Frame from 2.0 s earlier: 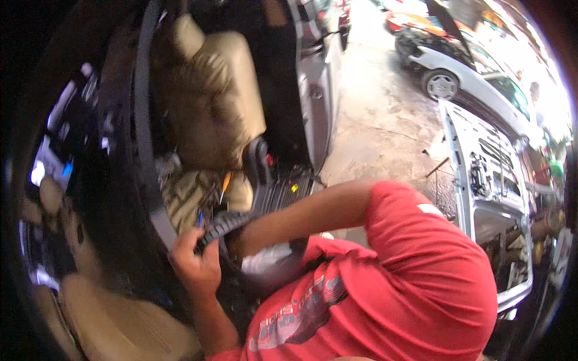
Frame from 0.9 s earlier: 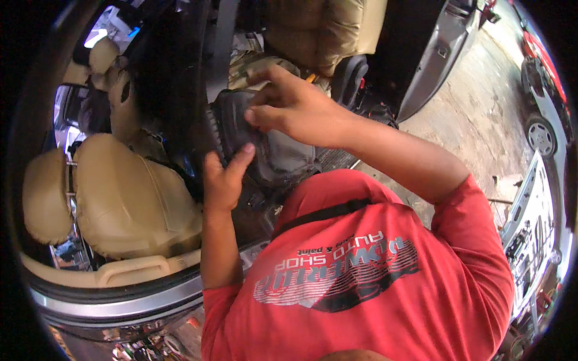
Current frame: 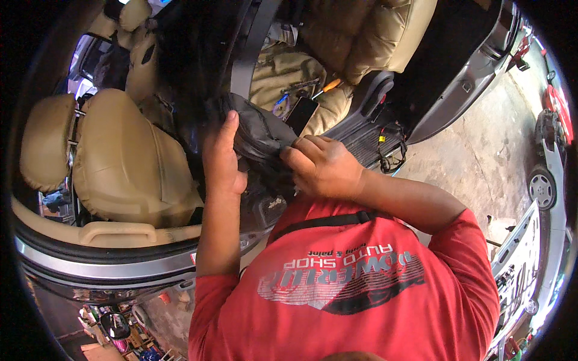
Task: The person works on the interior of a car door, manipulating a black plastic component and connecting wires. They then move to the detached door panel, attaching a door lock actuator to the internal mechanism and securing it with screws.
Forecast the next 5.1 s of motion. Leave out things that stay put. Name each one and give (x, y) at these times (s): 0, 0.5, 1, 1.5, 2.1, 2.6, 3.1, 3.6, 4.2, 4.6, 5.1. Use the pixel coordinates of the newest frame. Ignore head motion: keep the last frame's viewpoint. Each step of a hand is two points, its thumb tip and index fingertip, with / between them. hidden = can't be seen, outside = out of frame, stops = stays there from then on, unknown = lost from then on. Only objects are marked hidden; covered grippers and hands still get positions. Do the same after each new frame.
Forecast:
black zippered tool bag: (260, 144) (264, 141) (287, 155) (299, 160) (312, 147) (328, 183) (317, 172) (312, 177) (271, 195) (243, 195) (278, 190)
left hand: (230, 110)/(239, 106) (240, 114)/(243, 118) (258, 130)/(262, 122) (294, 163)/(290, 146) (303, 156)/(295, 157) (331, 183)/(311, 171) (325, 186)/(306, 173) (303, 193)/(290, 188) (265, 198)/(267, 195) (213, 185)/(213, 180) (255, 177)/(244, 178)
right hand: (299, 165)/(289, 152) (289, 164)/(287, 151) (267, 128)/(272, 120) (287, 115)/(297, 111) (324, 186)/(323, 178) (294, 203)/(285, 195) (286, 192)/(278, 182) (313, 201)/(307, 192) (306, 182)/(290, 163) (290, 231)/(271, 215) (253, 175)/(252, 170)

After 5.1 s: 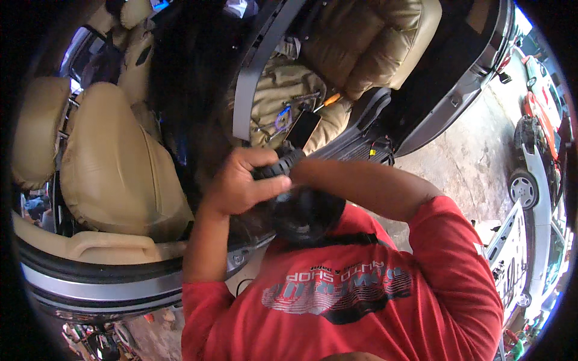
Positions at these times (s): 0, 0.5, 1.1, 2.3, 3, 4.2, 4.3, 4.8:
black zippered tool bag: (296, 200) (313, 197) (323, 203) (325, 193) (315, 184) (303, 196) (302, 198) (285, 204)
left hand: (287, 184)/(272, 185) (337, 164)/(327, 165) (331, 175)/(321, 170) (329, 174)/(318, 173) (313, 156)/(299, 160) (327, 196)/(307, 190) (326, 195)/(305, 190) (308, 178)/(289, 177)
right hand: (263, 186)/(261, 181) (279, 187)/(277, 182) (286, 190)/(284, 182) (310, 198)/(308, 184) (314, 204)/(312, 180) (271, 199)/(263, 188) (267, 200)/(259, 189) (267, 193)/(260, 183)

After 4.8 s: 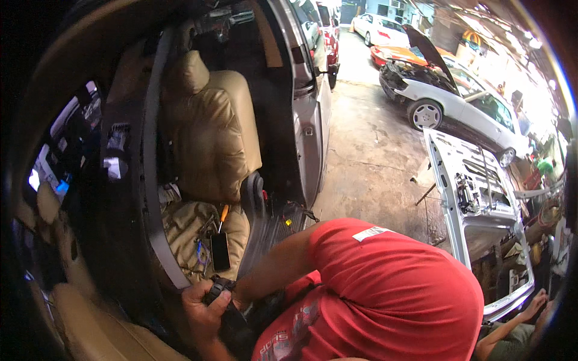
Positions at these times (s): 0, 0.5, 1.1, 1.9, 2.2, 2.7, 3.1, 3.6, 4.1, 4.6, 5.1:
black zippered tool bag: (240, 314) (221, 323) (190, 326) hidden hidden hidden hidden hidden hidden hidden hidden
stubby gray and black ratcheting screwdriver: hidden hidden hidden (285, 325) (347, 250) (394, 192) (392, 156) (415, 144) (420, 143) (429, 133) (421, 133)
metal screwdriver bit: hidden hidden hidden (270, 308) (351, 239) hidden hidden hidden hidden hidden hidden
left hand: (225, 291)/(216, 298) (221, 333)/(219, 338) (189, 323)/(190, 330) (285, 314)/(287, 311) (347, 236)/(351, 232) (396, 183)/(399, 183) (395, 152)/(398, 152) (420, 144)/(422, 145) (423, 144)/(424, 144) (432, 134)/(432, 135) (424, 135)/(425, 135)
right hand: (229, 316)/(219, 312) (243, 327)/(229, 327) (285, 307)/(277, 300) (357, 266)/(351, 262) (383, 233)/(375, 230) (405, 193)/(405, 188) (400, 156)/(401, 155) (446, 168)/(445, 168) (473, 201)/(472, 203) (463, 203)/(462, 204) (458, 208)/(458, 208)

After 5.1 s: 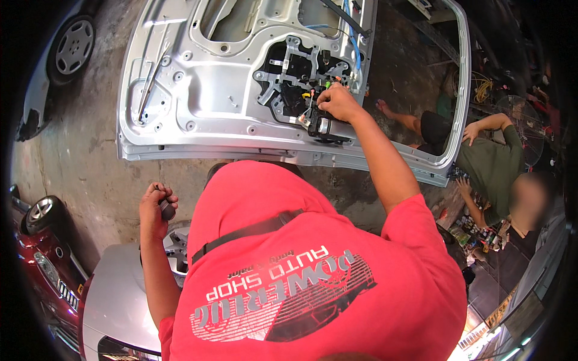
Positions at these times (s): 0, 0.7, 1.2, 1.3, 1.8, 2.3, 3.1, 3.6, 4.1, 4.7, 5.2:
stubby gray and black ratcheting screwdriver: (166, 209) (167, 204) (165, 203) (165, 203) (164, 202) (165, 202) (171, 196) (248, 133) (321, 117) (343, 136) (350, 138)
metal screwdriver bit: hidden hidden hidden hidden hidden hidden hidden hidden (279, 108) (303, 131) (317, 142)
left hand: (162, 193)/(161, 190) (163, 188)/(162, 184) (161, 186)/(160, 182) (161, 186)/(160, 182) (160, 184)/(159, 181) (161, 184)/(160, 180) (167, 179)/(167, 175) (244, 103)/(249, 101) (281, 113)/(287, 106) (297, 144)/(305, 123) (308, 151)/(314, 142)
right hand: (321, 109)/(318, 105) (317, 108)/(318, 105) (316, 107)/(319, 104) (317, 108)/(320, 104) (317, 108)/(320, 105) (317, 108)/(318, 104) (313, 107)/(316, 103) (289, 135)/(288, 119) (319, 134)/(313, 107) (331, 143)/(328, 132) (335, 145)/(335, 134)

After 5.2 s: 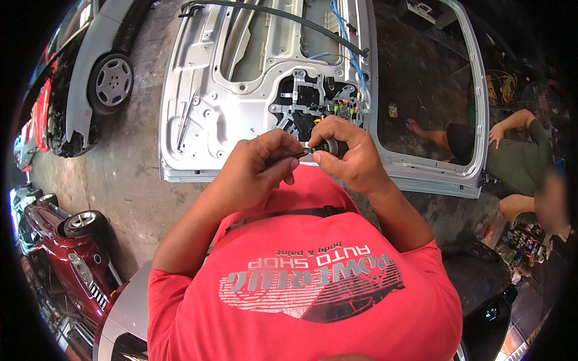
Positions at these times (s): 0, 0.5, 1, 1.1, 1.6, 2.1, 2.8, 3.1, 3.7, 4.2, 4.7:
stubby gray and black ratcheting screwdriver: (331, 148) (325, 161) (333, 166) (333, 168) (346, 179) (351, 153) (345, 129) stops
metal screwdriver bit: (301, 154) (298, 164) (307, 169) (308, 169) hidden hidden hidden hidden hidden hidden hidden
left hand: (293, 162)/(299, 155) (298, 169)/(296, 155) (301, 176)/(297, 172) (304, 176)/(300, 174) (323, 183)/(316, 185) (333, 157)/(329, 160) (323, 129)/(337, 129) (323, 130)/(337, 128) (326, 130)/(334, 128) (331, 134)/(334, 132) (332, 133)/(337, 129)
right hand: (317, 155)/(316, 146) (316, 166)/(314, 153) (325, 175)/(321, 158) (325, 178)/(321, 159) (338, 183)/(338, 169) (353, 155)/(350, 146) (340, 132)/(345, 122) (339, 133)/(345, 122) (333, 130)/(351, 129) (331, 132)/(348, 129) (338, 139)/(336, 126)

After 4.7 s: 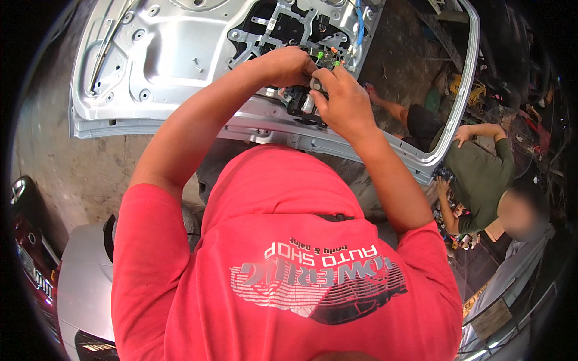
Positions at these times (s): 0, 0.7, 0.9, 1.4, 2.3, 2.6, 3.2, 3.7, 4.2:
stubby gray and black ratcheting screwdriver: (319, 83) (339, 79) (349, 81) (353, 91) (329, 101) (321, 110) (324, 114) (329, 122) (331, 125)
left hand: (303, 83)/(311, 80) (311, 81)/(318, 76) (310, 76)/(318, 70) (342, 98)/(340, 79) (315, 108)/(311, 95) (302, 114)/(302, 106) (303, 114)/(287, 112) (312, 120)/(292, 129) (307, 127)/(297, 122)
right hand: (316, 94)/(319, 78) (339, 89)/(342, 70) (349, 91)/(348, 73) (350, 108)/(355, 77) (330, 119)/(337, 97) (325, 128)/(326, 102) (325, 128)/(324, 103) (331, 136)/(332, 111) (341, 134)/(330, 117)

